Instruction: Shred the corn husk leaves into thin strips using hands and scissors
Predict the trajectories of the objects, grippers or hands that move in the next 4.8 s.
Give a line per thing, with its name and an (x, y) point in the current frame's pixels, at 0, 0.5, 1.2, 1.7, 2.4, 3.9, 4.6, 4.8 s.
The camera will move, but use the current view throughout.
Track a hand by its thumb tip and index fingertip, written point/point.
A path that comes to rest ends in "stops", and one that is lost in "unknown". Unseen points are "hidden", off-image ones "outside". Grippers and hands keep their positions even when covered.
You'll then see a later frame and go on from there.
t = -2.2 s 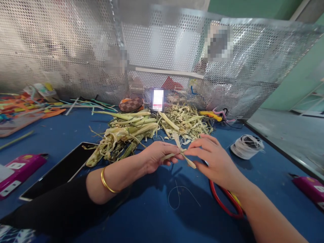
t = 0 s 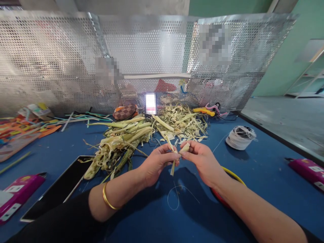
small folded corn husk piece: (177, 153) (177, 153) (174, 159) (177, 155) (173, 156) (173, 155) (170, 152) (166, 148)
left hand: (181, 157)/(178, 154) (182, 157)/(181, 156) (178, 159)/(177, 160) (180, 160)/(181, 165) (178, 159)/(178, 161) (178, 156)/(176, 162) (174, 152)/(173, 159) (171, 148)/(169, 152)
right hand: (179, 152)/(182, 149) (179, 151)/(181, 148) (185, 155)/(177, 161) (181, 156)/(191, 166) (182, 153)/(180, 157) (182, 152)/(179, 156) (181, 153)/(179, 150) (181, 177)/(180, 176)

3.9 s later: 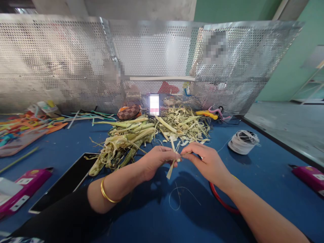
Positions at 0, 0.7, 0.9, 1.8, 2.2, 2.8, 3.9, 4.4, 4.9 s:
small folded corn husk piece: (176, 156) (173, 153) (169, 148) (175, 167) (170, 159) (169, 157) (180, 178) (170, 156) (174, 165)
short thin white thread: (179, 191) (179, 191) (179, 191) (183, 177) (188, 149) (185, 158) (179, 167) (172, 165) (177, 164)
left hand: (181, 157)/(179, 163) (177, 153)/(176, 160) (175, 149)/(172, 153) (180, 166)/(182, 169) (174, 161)/(174, 164) (175, 157)/(171, 161) (189, 181)/(184, 186) (174, 156)/(173, 162) (183, 168)/(180, 172)
right hand: (185, 154)/(182, 158) (184, 155)/(182, 151) (183, 178)/(182, 177) (186, 154)/(185, 152) (197, 142)/(194, 141) (190, 154)/(187, 158) (177, 161)/(180, 165) (175, 166)/(179, 174) (179, 160)/(177, 165)

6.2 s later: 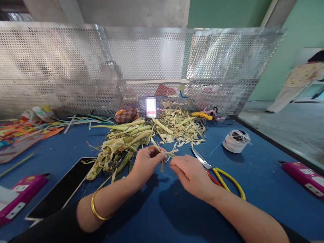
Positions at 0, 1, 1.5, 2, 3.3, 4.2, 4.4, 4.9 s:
small folded corn husk piece: (164, 154) (173, 167) (165, 159) (174, 169) (165, 156) (170, 157) (165, 156) (175, 177)
short thin white thread: (168, 160) (168, 160) (168, 160) hidden (169, 159) (169, 160) (169, 160) (177, 169)
left hand: (167, 154)/(167, 155) (180, 168)/(179, 168) (171, 161)/(171, 162) (180, 171)/(174, 169) (168, 155)/(165, 156) (170, 158)/(168, 157) (167, 159)/(165, 160) (179, 179)/(177, 176)
right hand: (172, 165)/(173, 173) (169, 164)/(173, 170) (174, 162)/(171, 167) (174, 158)/(175, 164) (173, 160)/(175, 167) (170, 162)/(174, 169) (174, 162)/(173, 167) (175, 162)/(177, 166)

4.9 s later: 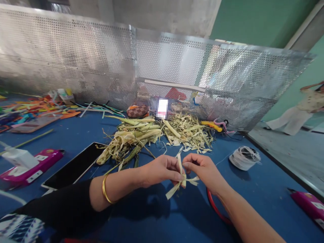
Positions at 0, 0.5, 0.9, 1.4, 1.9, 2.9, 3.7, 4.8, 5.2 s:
small folded corn husk piece: (182, 178) (173, 156) (181, 173) (175, 156) (182, 170) (177, 158) (175, 157) (173, 161) (180, 170)
short thin white thread: (184, 171) (177, 161) (184, 166) (177, 163) (178, 163) (180, 164) (179, 162) (176, 162) (177, 162)
left hand: (187, 180)/(184, 177) (174, 158)/(173, 159) (186, 175)/(182, 173) (177, 157)/(175, 158) (187, 172)/(183, 171) (180, 160)/(177, 159) (179, 158)/(175, 158) (177, 161)/(173, 162) (184, 171)/(181, 169)

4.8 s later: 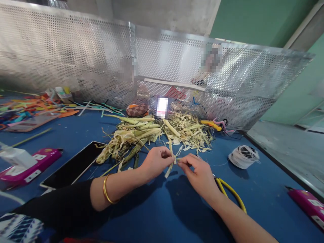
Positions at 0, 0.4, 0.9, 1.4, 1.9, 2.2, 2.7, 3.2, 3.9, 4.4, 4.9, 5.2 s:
small folded corn husk piece: (174, 160) (180, 169) (175, 156) (178, 170) (178, 168) (179, 170) (180, 167) (176, 160) (177, 159) (178, 159) (176, 162) (177, 155)
short thin white thread: (177, 161) (177, 161) (178, 160) (181, 168) (182, 167) hidden hidden hidden hidden hidden hidden hidden
left hand: (177, 160)/(174, 161) (185, 170)/(182, 168) (179, 155)/(173, 156) (184, 172)/(178, 171) (182, 170)/(180, 168) (183, 171)/(180, 170) (186, 168)/(182, 167) (183, 160)/(182, 162) (179, 158)/(180, 157) (182, 159)/(179, 158) (182, 161)/(179, 162) (180, 155)/(182, 154)
right hand: (179, 163)/(179, 169) (182, 166)/(186, 171) (178, 160)/(180, 166) (184, 163)/(184, 171) (182, 162)/(183, 168) (180, 164)/(183, 170) (181, 164)/(183, 168) (178, 163)/(179, 168) (181, 163)/(180, 165) (180, 163)/(179, 164) (184, 159)/(185, 163) (188, 157)/(186, 154)

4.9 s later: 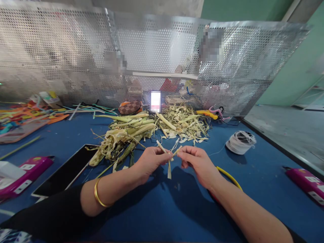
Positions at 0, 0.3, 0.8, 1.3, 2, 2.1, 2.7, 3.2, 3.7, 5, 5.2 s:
small folded corn husk piece: (170, 156) (169, 149) (171, 152) (169, 158) (168, 163) (168, 163) (168, 163) (165, 158) (164, 153) (160, 138) (163, 141)
scissors with red and yellow handles: (220, 176) (220, 176) (220, 176) (220, 176) (220, 176) (220, 176) (220, 176) (220, 176) (212, 168) (183, 152) (183, 153)
left hand: (176, 155)/(174, 156) (172, 149)/(175, 148) (176, 152)/(177, 152) (177, 157)/(173, 160) (171, 164)/(172, 166) (172, 163)/(172, 167) (173, 165)/(171, 166) (171, 158)/(169, 161) (169, 153)/(165, 156) (164, 134)/(163, 139) (167, 140)/(167, 143)
right hand: (177, 152)/(180, 157) (181, 150)/(179, 147) (175, 157)/(179, 164) (182, 150)/(183, 156) (174, 160)/(171, 161) (174, 161)/(171, 161) (176, 159)/(173, 164) (184, 154)/(180, 148) (225, 186)/(214, 166) (180, 165)/(180, 161) (179, 166)/(180, 163)

